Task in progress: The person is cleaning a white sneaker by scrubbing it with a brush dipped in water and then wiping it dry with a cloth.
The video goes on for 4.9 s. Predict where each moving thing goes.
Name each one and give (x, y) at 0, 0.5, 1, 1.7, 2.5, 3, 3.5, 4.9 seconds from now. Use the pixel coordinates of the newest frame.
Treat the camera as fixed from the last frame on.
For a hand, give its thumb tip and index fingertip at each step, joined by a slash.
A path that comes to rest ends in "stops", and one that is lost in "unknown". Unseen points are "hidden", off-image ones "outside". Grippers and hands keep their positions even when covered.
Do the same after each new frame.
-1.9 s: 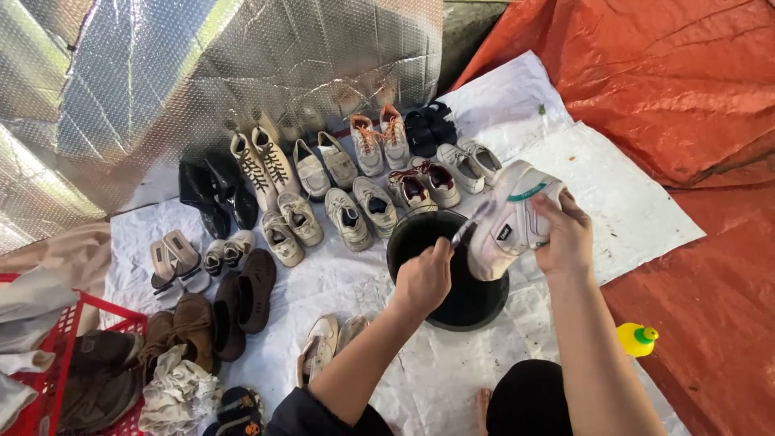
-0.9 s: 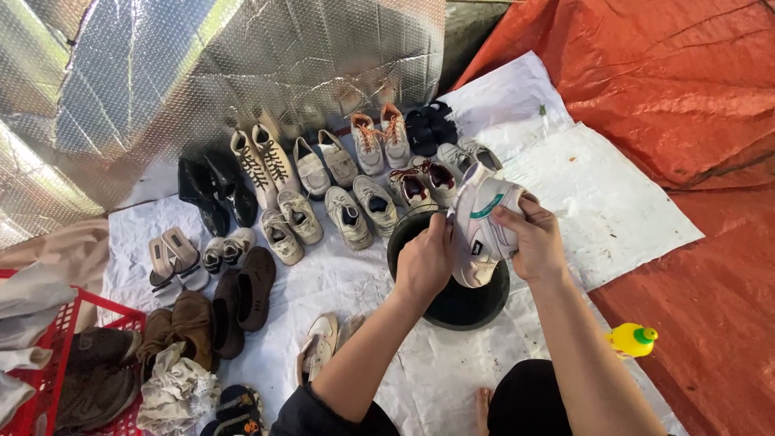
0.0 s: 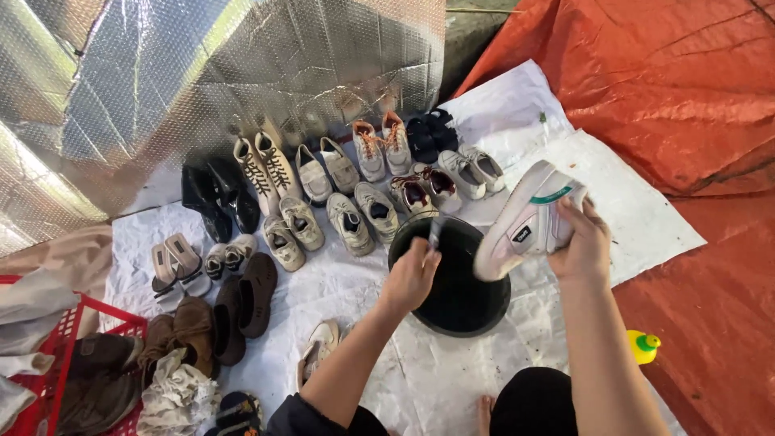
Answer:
white high-top sneaker with teal stripe: (527, 222) (489, 218) (476, 219) (488, 214) (521, 231) (529, 234) (520, 248) (489, 245)
small white scrub brush: (434, 234) (427, 216) (414, 212) (436, 221) (455, 292) (434, 277) (479, 255) (379, 203)
left hand: (436, 253)/(431, 256) (440, 249)/(440, 250) (422, 236)/(426, 256) (446, 248)/(444, 239) (431, 296)/(430, 306) (405, 285)/(413, 285) (442, 270)/(457, 252) (409, 224)/(404, 225)
right hand: (561, 197)/(567, 191) (541, 196)/(519, 197) (505, 249)/(509, 227) (517, 205)/(515, 202) (521, 217)/(534, 217) (549, 205)/(551, 212) (534, 201)/(538, 197) (506, 209)/(505, 201)

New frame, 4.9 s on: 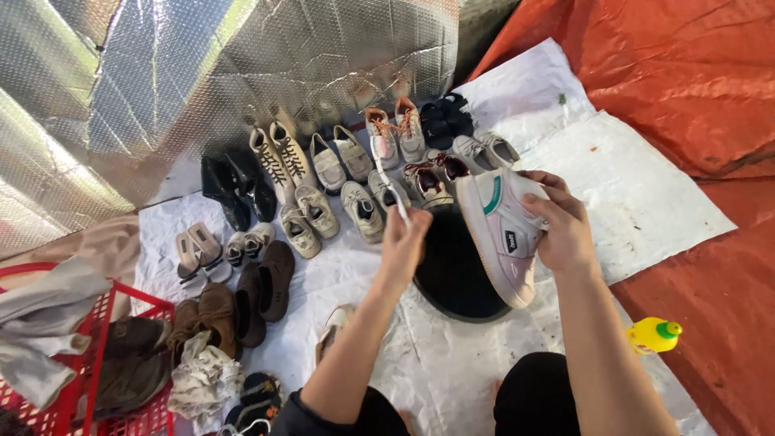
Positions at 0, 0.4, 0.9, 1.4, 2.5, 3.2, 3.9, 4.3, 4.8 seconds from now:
white high-top sneaker with teal stripe: (503, 234) (456, 223) (463, 187) (519, 176) (524, 172) (527, 174) (521, 178) (538, 171) (544, 173)
small white scrub brush: (391, 191) (364, 210) (398, 215) (409, 179) (417, 189) (434, 189) (429, 187) hidden hidden
left hand: (422, 212)/(417, 213) (414, 212)/(404, 221) (407, 205)/(419, 203) (415, 218)/(415, 226) (414, 223)/(417, 227) (430, 238)/(435, 229) (427, 231)/(431, 231) (433, 252)/(425, 255) (424, 301)/(425, 306)
right hand: (521, 197)/(520, 188) (532, 176)/(526, 168) (495, 208)/(497, 190) (537, 195)/(558, 188) (555, 197)/(577, 174) (514, 207)/(562, 156) (501, 213)/(555, 178) (526, 203)/(595, 166) (533, 203)/(603, 166)

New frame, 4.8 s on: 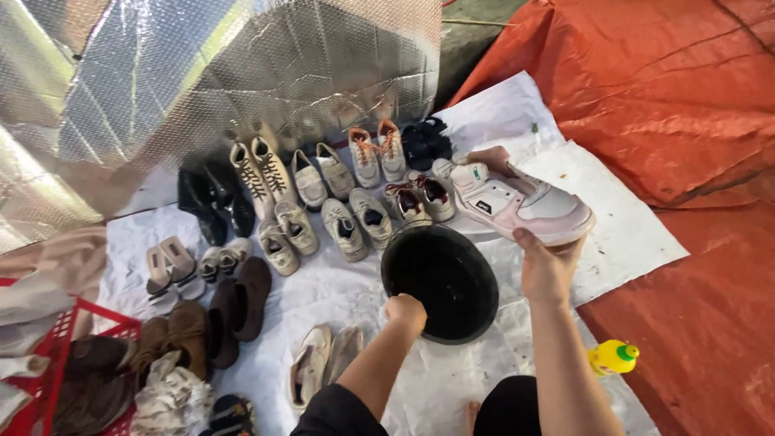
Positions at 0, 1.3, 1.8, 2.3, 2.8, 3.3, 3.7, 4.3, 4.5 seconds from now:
white high-top sneaker with teal stripe: (518, 201) (501, 203) (504, 202) (506, 201) (501, 204) (507, 206) (514, 208) (506, 214) (494, 219)
small white scrub brush: hidden (413, 210) (455, 242) (407, 204) (473, 241) (399, 218) (428, 227) (376, 223) (359, 213)
left hand: (403, 318)/(404, 323) (415, 254)/(411, 234) (452, 271)/(455, 248) (405, 256)/(405, 234) (456, 271)/(463, 243) (395, 257)/(394, 246) (409, 258)/(414, 239) (387, 238)/(389, 249) (385, 230)/(396, 240)
right hand: (508, 229)/(570, 197) (521, 223)/(551, 201) (541, 216)/(535, 220) (543, 215)/(537, 222) (517, 230)/(556, 191) (497, 239)/(549, 198) (497, 240)/(565, 203) (497, 252)/(558, 200) (501, 254)/(545, 200)

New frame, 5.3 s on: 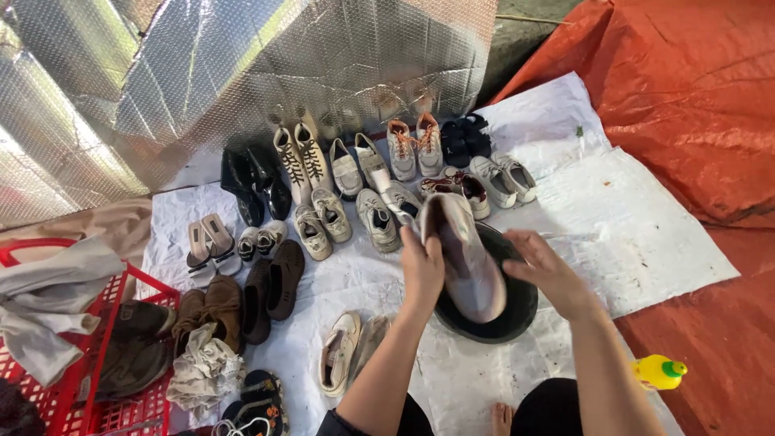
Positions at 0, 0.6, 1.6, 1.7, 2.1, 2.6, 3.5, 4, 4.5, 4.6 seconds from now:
white high-top sneaker with teal stripe: (464, 257) (482, 278) (534, 270) (530, 270) (495, 271) (485, 269) (510, 256) stops
small white scrub brush: (392, 197) (445, 192) (464, 259) (464, 243) (474, 211) (468, 195) (510, 234) (501, 232) (509, 236) (497, 231)
left hand: (431, 240)/(417, 229) (460, 234)/(458, 227) (447, 277)/(440, 276) (450, 270)/(445, 269) (489, 249)/(488, 244) (478, 233)/(479, 233) (486, 255)/(471, 259) (472, 254)/(460, 260) (474, 260)/(462, 260) (469, 260)/(457, 258)
right hand: (504, 268)/(507, 235) (518, 260)/(508, 227) (563, 235)/(589, 231) (556, 230)/(578, 230) (513, 232)/(531, 218) (510, 235)/(505, 240) (546, 220)/(533, 226) (533, 229)/(537, 224) (524, 233)/(525, 229) (537, 232)/(537, 229)

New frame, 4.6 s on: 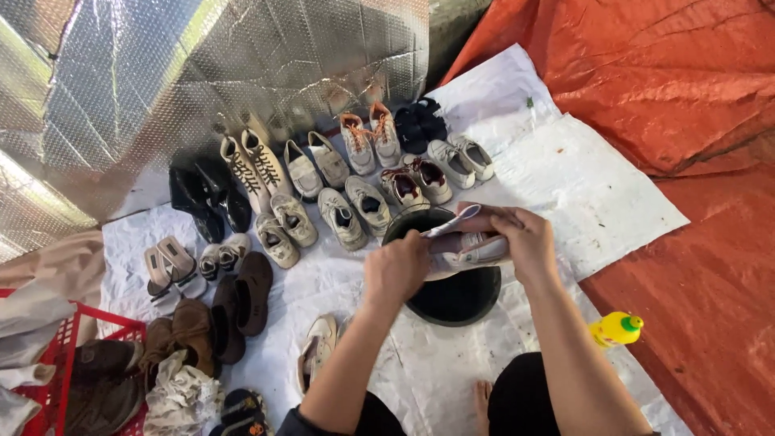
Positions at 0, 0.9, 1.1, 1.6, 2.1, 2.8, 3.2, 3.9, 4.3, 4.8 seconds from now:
white high-top sneaker with teal stripe: (464, 245) (464, 246) (461, 246) (464, 248) (466, 248) (468, 247) (464, 245) (462, 254) (459, 261) (459, 271)
small white scrub brush: (453, 220) (467, 223) (470, 228) (453, 226) (472, 227) (480, 226) (457, 221) (450, 226) (449, 227) (458, 235)
left hand: (429, 253)/(417, 252) (435, 252)/(426, 251) (441, 260)/(435, 257) (429, 251)/(419, 250) (437, 255)/(429, 252) (445, 255)/(438, 257) (432, 245)/(421, 252) (421, 245)/(410, 248) (420, 247)/(409, 250) (427, 249)/(416, 251)
right hand: (490, 216)/(491, 213) (489, 220)/(490, 213) (484, 221)/(485, 214) (490, 217)/(496, 209) (477, 218)/(480, 210) (476, 212)/(477, 203) (484, 218)/(489, 211) (493, 227)/(493, 215) (487, 227)/(488, 218) (487, 235)/(486, 224)

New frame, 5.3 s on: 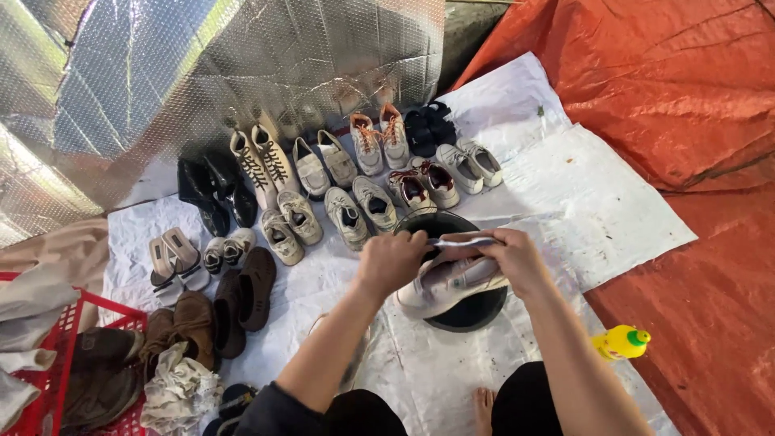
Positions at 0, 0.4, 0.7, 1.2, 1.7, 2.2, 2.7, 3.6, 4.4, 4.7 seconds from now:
white high-top sneaker with teal stripe: (455, 279) (456, 277) (456, 275) (454, 273) (464, 265) (485, 241) (496, 244) (497, 258) (490, 269) (484, 270)
small white scrub brush: (463, 242) (458, 237) (458, 239) (464, 238) (406, 233) (379, 353) (374, 373) stops
crumpled off-white cloth: (179, 391) (179, 391) (179, 391) (179, 391) (179, 391) (179, 391) (179, 391) (167, 397) (149, 393) (142, 392)
off-white unlaced sneaker: (316, 326) (316, 326) (316, 326) (316, 326) (316, 326) (316, 326) (296, 357) (321, 360) stops
left hand: (429, 246)/(416, 247) (423, 238)/(411, 238) (423, 238)/(411, 240) (427, 238)/(415, 235) (376, 250)/(366, 250) (380, 392)/(372, 375) (324, 409)/(307, 378) (219, 384)/(187, 382) unknown
right hand: (475, 245)/(472, 236) (487, 239)/(487, 231) (495, 240)/(488, 229) (487, 248)/(481, 234) (504, 236)/(506, 226) (529, 230)/(528, 215) (539, 230)/(548, 219) (543, 245)/(545, 236) (535, 249)/(531, 237) (531, 244)/(531, 229)

